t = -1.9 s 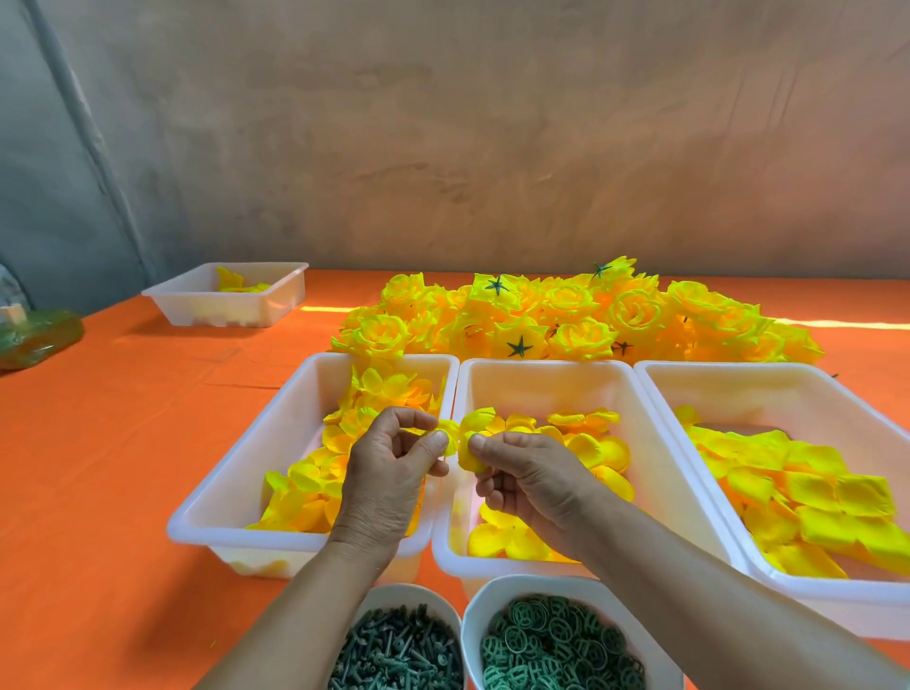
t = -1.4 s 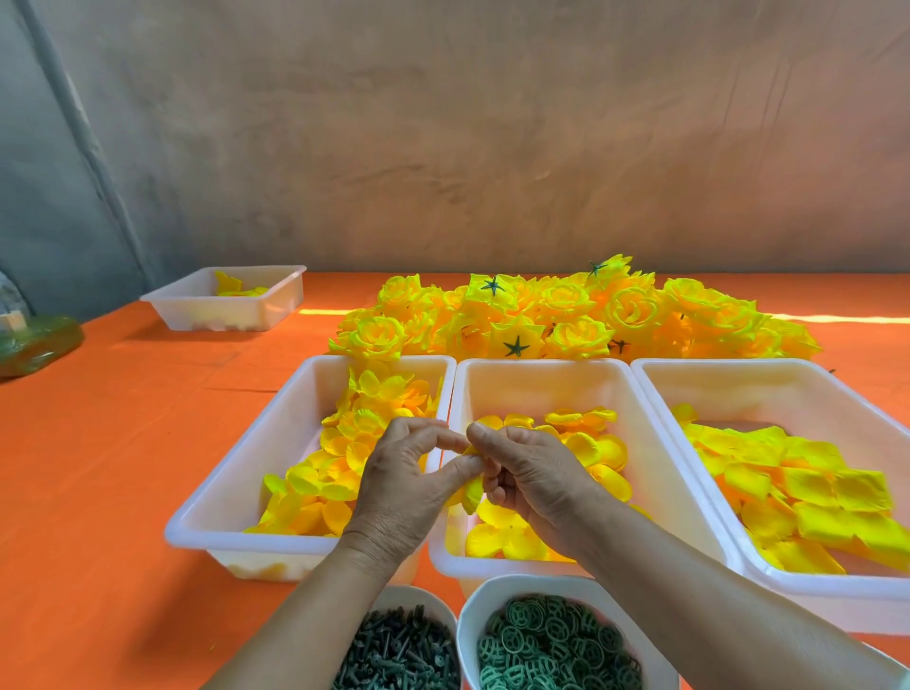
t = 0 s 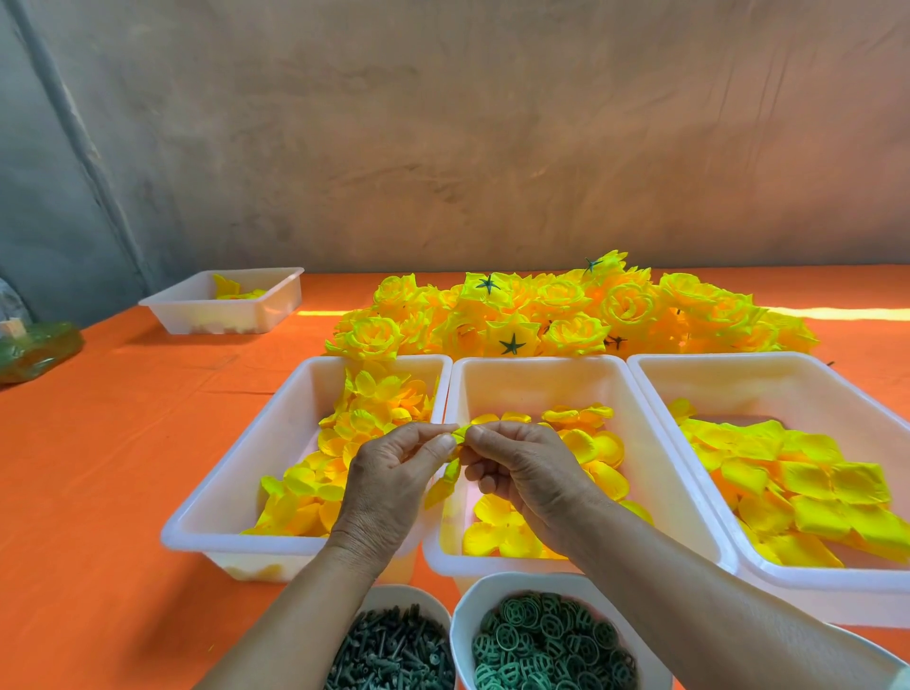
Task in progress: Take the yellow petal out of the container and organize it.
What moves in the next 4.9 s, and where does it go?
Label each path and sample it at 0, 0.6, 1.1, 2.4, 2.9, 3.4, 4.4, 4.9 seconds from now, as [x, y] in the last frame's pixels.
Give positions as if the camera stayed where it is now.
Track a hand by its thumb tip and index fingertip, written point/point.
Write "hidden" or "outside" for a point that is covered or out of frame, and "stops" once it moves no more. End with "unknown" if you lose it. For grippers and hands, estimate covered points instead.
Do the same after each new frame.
small yellow four-lobed petal: [451, 462] [466, 474] [450, 478] [456, 440] [467, 436] [471, 448] [456, 449] [421, 437]
left hand: [447, 433]/[461, 427] [477, 449]/[463, 436] [443, 439]/[447, 445] [434, 437]/[433, 455] [447, 424]/[439, 437] [467, 452]/[452, 433] [438, 438]/[438, 435] [410, 435]/[427, 430]
right hand: [462, 434]/[455, 444] [468, 420]/[464, 447] [445, 443]/[447, 435] [474, 436]/[474, 442] [468, 423]/[493, 446] [455, 437]/[484, 446] [486, 444]/[488, 444] [508, 435]/[515, 440]

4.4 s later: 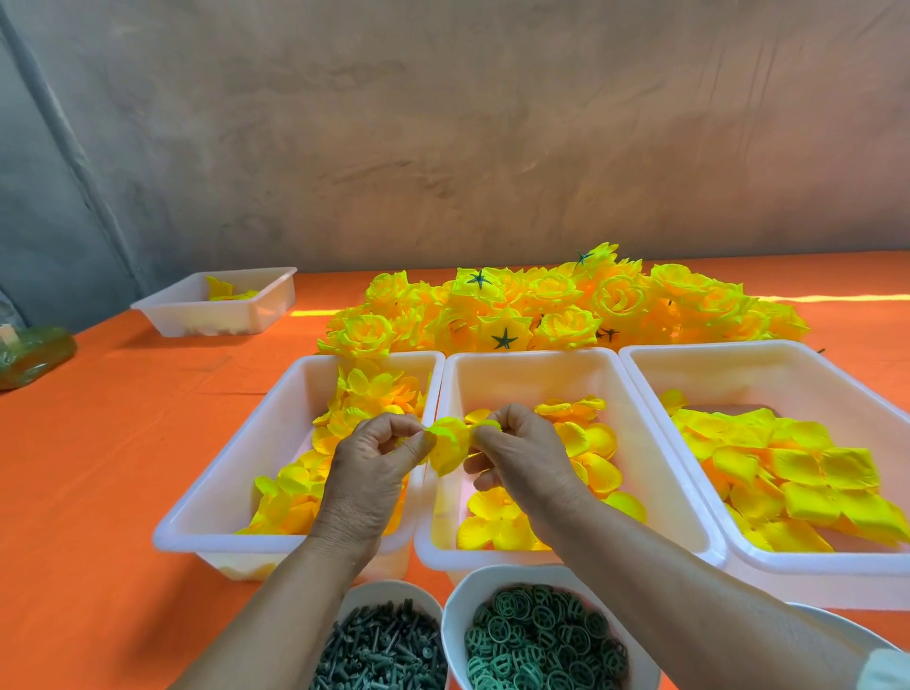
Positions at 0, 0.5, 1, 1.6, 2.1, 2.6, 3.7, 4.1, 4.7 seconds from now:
small yellow four-lobed petal: [446, 444] [411, 433] [370, 412] [374, 416] [400, 418] [415, 425] hidden hidden hidden
cupped yellow four-lobed petal stack: hidden hidden hidden hidden hidden hidden [556, 453] [545, 458] [547, 399]
left hand: [429, 434]/[428, 430] [401, 431]/[417, 426] [359, 418]/[361, 418] [366, 422]/[379, 401] [362, 385]/[391, 404] [404, 426]/[393, 405] [513, 455]/[509, 426] [547, 486]/[519, 451] [521, 417]/[526, 410]
right hand: [477, 439]/[479, 438] [499, 429]/[506, 434] [482, 440]/[478, 430] [379, 356]/[377, 366] [399, 417]/[412, 411] [417, 402]/[398, 408] [616, 451]/[595, 427] [574, 474]/[555, 464] [579, 432]/[579, 415]

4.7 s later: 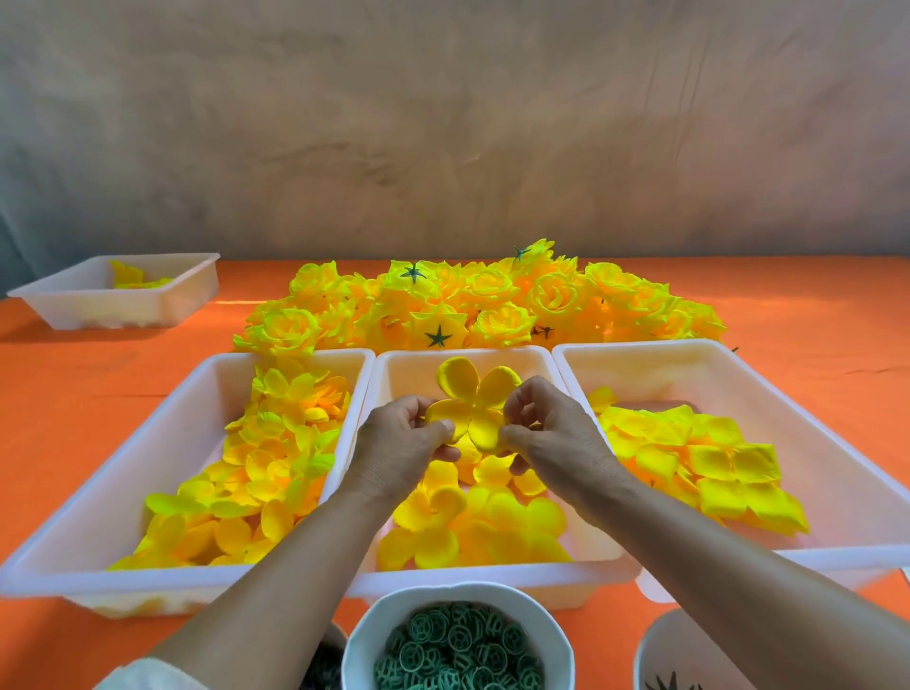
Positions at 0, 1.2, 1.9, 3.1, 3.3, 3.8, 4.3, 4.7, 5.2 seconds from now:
cupped yellow four-lobed petal stack: [473, 403] [498, 369] [529, 351] [518, 356] stops
bunch of loose yellow petals: [498, 524] [514, 527] [476, 405] [490, 455] [483, 404] [466, 395] stops
left hand: [449, 421]/[453, 413] [507, 539]/[474, 503] [448, 373]/[456, 375] [445, 462]/[473, 447] [451, 404]/[459, 377] [475, 493]/[444, 425] [447, 461]/[449, 408] [486, 489]/[479, 436] [526, 509]/[519, 473]
right hand: [506, 435]/[506, 418] [525, 393]/[522, 400] [546, 382]/[545, 383] [539, 389]/[535, 389] stops

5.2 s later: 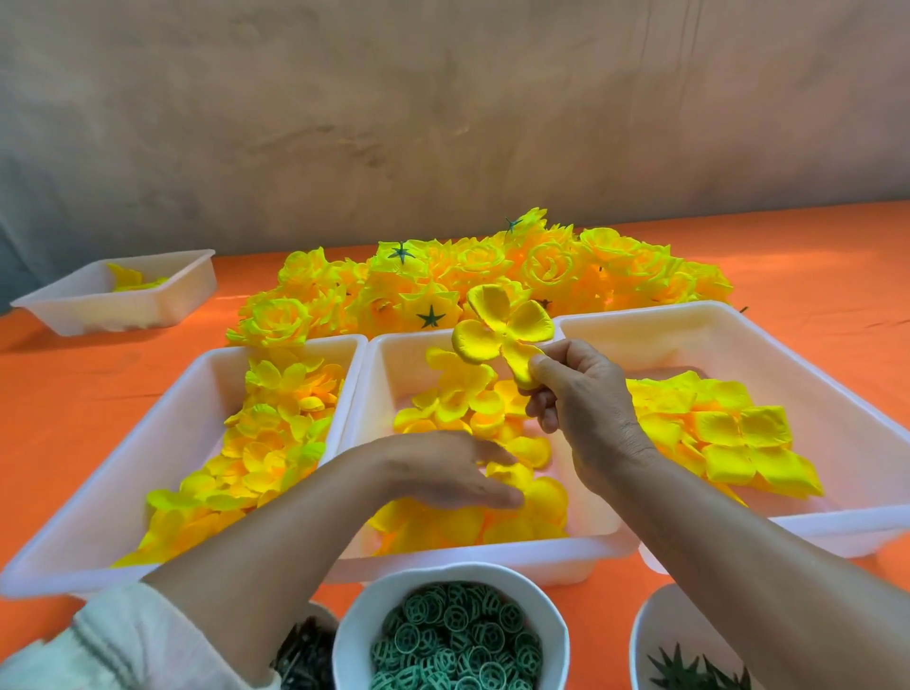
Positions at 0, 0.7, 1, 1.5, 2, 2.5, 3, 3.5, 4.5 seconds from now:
cupped yellow four-lobed petal stack: [503, 334] [448, 372] [453, 382] [437, 380] [445, 384] [467, 423] [460, 427] [462, 420] [456, 411]
left hand: [522, 486]/[516, 451] [457, 389]/[454, 378] [475, 401]/[462, 384] [461, 394]/[459, 379] [470, 397]/[461, 387] [487, 406]/[480, 402] [478, 397]/[467, 408] [487, 408]/[470, 394] [456, 396]/[446, 387]
right hand: [531, 367]/[525, 366] [481, 385]/[484, 403] [483, 394]/[503, 423] [474, 393]/[502, 424] [471, 399]/[510, 426] [495, 376]/[493, 392] [481, 395]/[492, 404] [486, 379]/[494, 395] [497, 398]/[496, 407]

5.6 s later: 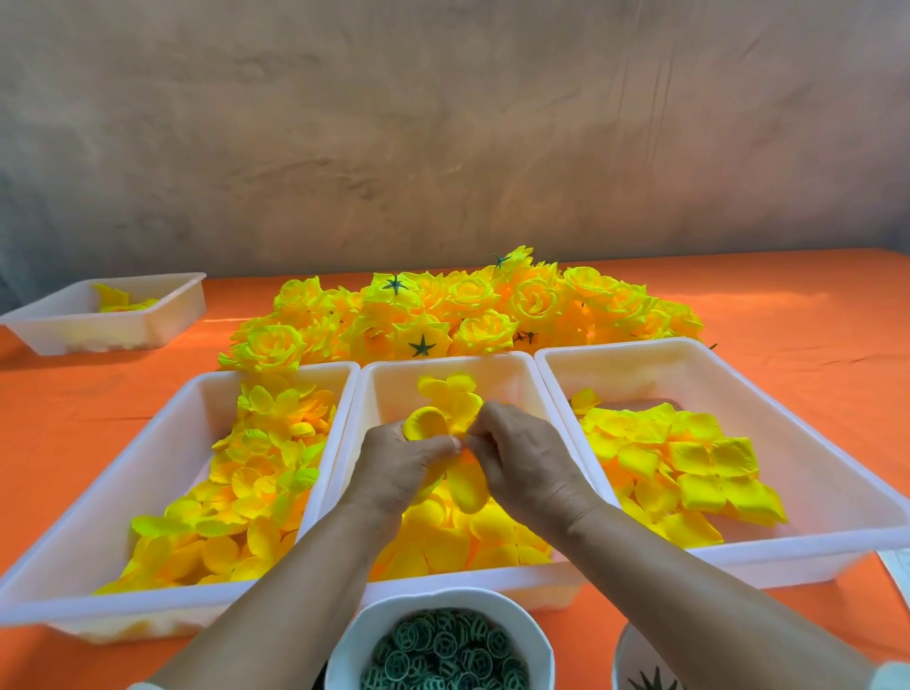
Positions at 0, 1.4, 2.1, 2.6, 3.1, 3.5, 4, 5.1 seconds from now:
cupped yellow four-lobed petal stack: [448, 451] [446, 466] [452, 462] [463, 481] [462, 479] [455, 447] [475, 415] [474, 405]
left hand: [469, 441]/[458, 440] [468, 446]/[451, 442] [459, 429]/[452, 431] [481, 453]/[462, 447] [481, 454]/[464, 448] [456, 421]/[446, 417] [424, 399]/[444, 407] [457, 428]/[468, 407]
right hand: [469, 431]/[476, 436] [468, 431]/[469, 432] [488, 397]/[486, 413] [478, 420]/[480, 421] [478, 422]/[481, 424] [505, 382]/[495, 397] [495, 409]/[490, 401] [478, 403]/[473, 396]

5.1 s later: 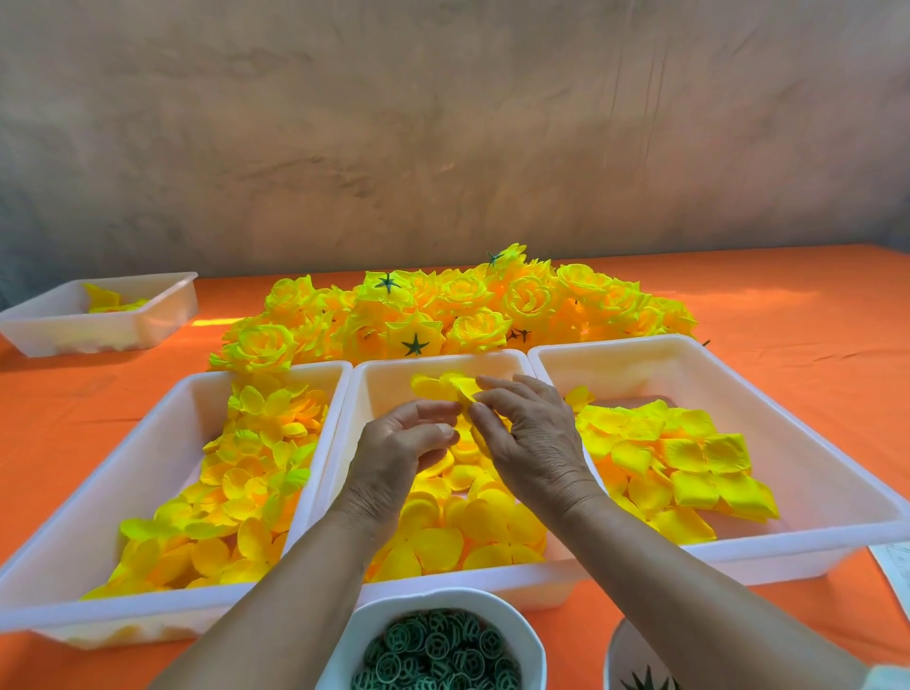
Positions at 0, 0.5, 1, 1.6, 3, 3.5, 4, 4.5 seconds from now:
cupped yellow four-lobed petal stack: [466, 404] [478, 426] [466, 425] [438, 432] [439, 472] [415, 454] [416, 447] [447, 411]
thin yellow four-lobed petal layer: hidden hidden hidden [487, 429] [504, 404] hidden hidden hidden
left hand: [449, 427]/[460, 406] [476, 429]/[459, 401] [470, 423]/[447, 399] [432, 422]/[437, 393] [426, 389]/[433, 411] [374, 383]/[378, 403] [368, 386]/[391, 406] [444, 422]/[442, 422]
right hand: [470, 402]/[465, 395] [469, 401]/[482, 418] [468, 397]/[459, 422] [498, 387]/[492, 413] [532, 358]/[525, 393] [431, 454]/[432, 408] [445, 452]/[438, 424] [465, 410]/[475, 440]

